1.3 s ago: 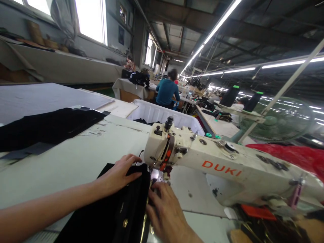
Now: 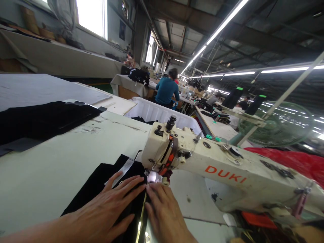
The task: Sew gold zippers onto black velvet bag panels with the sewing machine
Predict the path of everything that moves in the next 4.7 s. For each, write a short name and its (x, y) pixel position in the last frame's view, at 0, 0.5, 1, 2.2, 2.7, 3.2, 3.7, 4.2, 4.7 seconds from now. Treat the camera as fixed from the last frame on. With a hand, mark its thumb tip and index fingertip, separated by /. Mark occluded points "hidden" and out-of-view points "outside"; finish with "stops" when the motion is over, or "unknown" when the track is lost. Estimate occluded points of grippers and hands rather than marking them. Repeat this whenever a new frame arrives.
gold zipper on black tape: (142, 217) (144, 208) (143, 210) (136, 239) outside (137, 239) (138, 229) (143, 206) (143, 216)
black velvet panel with white label and leather tab: (106, 202) (111, 192) (110, 193) (89, 225) (88, 224) (88, 231) (89, 219) (110, 188) (105, 192)
left hand: (131, 212)/(148, 187) (132, 207)/(150, 182) (132, 207)/(148, 182) outside/(126, 218) outside outside outside outside/(148, 214) outside/(151, 216)
right hand: (148, 203)/(145, 186) (148, 195)/(146, 180) (149, 195)/(147, 180) outside outside outside (155, 210)/(139, 194) (163, 192)/(152, 182) (157, 192)/(153, 182)

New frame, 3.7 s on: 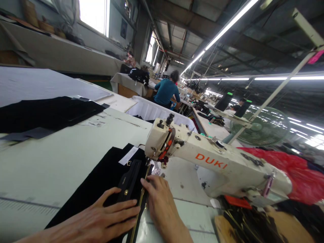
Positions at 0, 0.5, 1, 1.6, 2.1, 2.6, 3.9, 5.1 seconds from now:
gold zipper on black tape: (140, 202) (144, 187) (144, 194) (144, 192) (144, 191) (144, 193) (149, 166) hidden
black velvet panel with white label and leather tab: (104, 190) (118, 170) (116, 171) (117, 171) (118, 171) (116, 169) (130, 147) hidden
left hand: outside/(143, 227) (126, 228)/(149, 191) (127, 233)/(152, 192) (132, 226)/(152, 194) (132, 226)/(150, 196) (126, 227)/(152, 194) (136, 191)/(150, 168) (79, 119)/(74, 118)
right hand: (153, 191)/(141, 178) (161, 178)/(151, 170) (156, 178)/(152, 170) (157, 172)/(154, 173) (156, 162)/(155, 161) (153, 185)/(145, 178) (153, 182)/(148, 168) unknown

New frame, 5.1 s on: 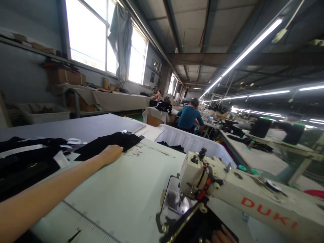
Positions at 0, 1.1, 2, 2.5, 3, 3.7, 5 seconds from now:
black velvet panel with white label and leather tab: hidden outside (208, 242) (208, 241) (209, 240) (208, 236) outside
plain black velvet panel: (107, 144) (147, 228) (149, 219) (148, 217) (148, 217) (152, 213) (148, 223)
left hand: (128, 152)/(126, 151) outside outside/(183, 215) outside/(182, 215) outside/(181, 216) (166, 237)/(185, 208) outside

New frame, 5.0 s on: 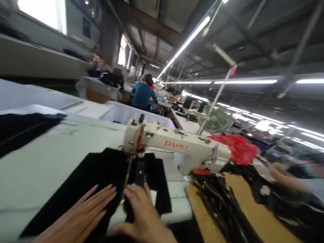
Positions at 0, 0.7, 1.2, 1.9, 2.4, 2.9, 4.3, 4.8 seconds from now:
gold zipper on black tape: (127, 177) (123, 183) (125, 178) (123, 182) (124, 184) (125, 184) (122, 185) (122, 185)
black velvet panel with white label and leather tab: (149, 182) (147, 188) (148, 184) (147, 187) (149, 187) (150, 185) (145, 189) (145, 183)
plain black velvet panel: (89, 189) (83, 194) (79, 193) (82, 193) (84, 189) (86, 188) (80, 195) (88, 184)
left hand: (108, 205)/(122, 190) (92, 205)/(106, 191) (114, 206)/(117, 197) (123, 213)/(123, 220) (96, 215)/(110, 202) (98, 215)/(108, 205) (74, 241)/(116, 212) unknown
right hand: (108, 234)/(120, 192) (108, 226)/(118, 192) (124, 196)/(121, 192) (130, 194)/(120, 195) (119, 216)/(115, 208) (118, 211)/(120, 207) (120, 209)/(113, 208) (123, 206)/(115, 211)

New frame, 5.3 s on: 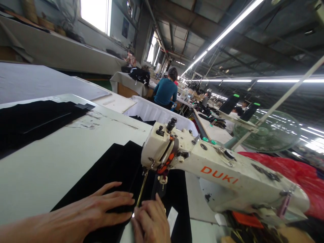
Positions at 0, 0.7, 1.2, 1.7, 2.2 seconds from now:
gold zipper on black tape: (142, 187) (147, 170) (148, 174) stops
black velvet panel with white label and leather tab: (167, 197) (169, 186) (171, 184) stops
plain black velvet panel: (106, 188) (121, 165) (123, 164) stops
left hand: (101, 242)/(129, 217) (125, 197)/(145, 183) (128, 192)/(146, 180) stops
right hand: (140, 212)/(132, 219) (147, 184)/(143, 174) (151, 180)/(151, 174) stops

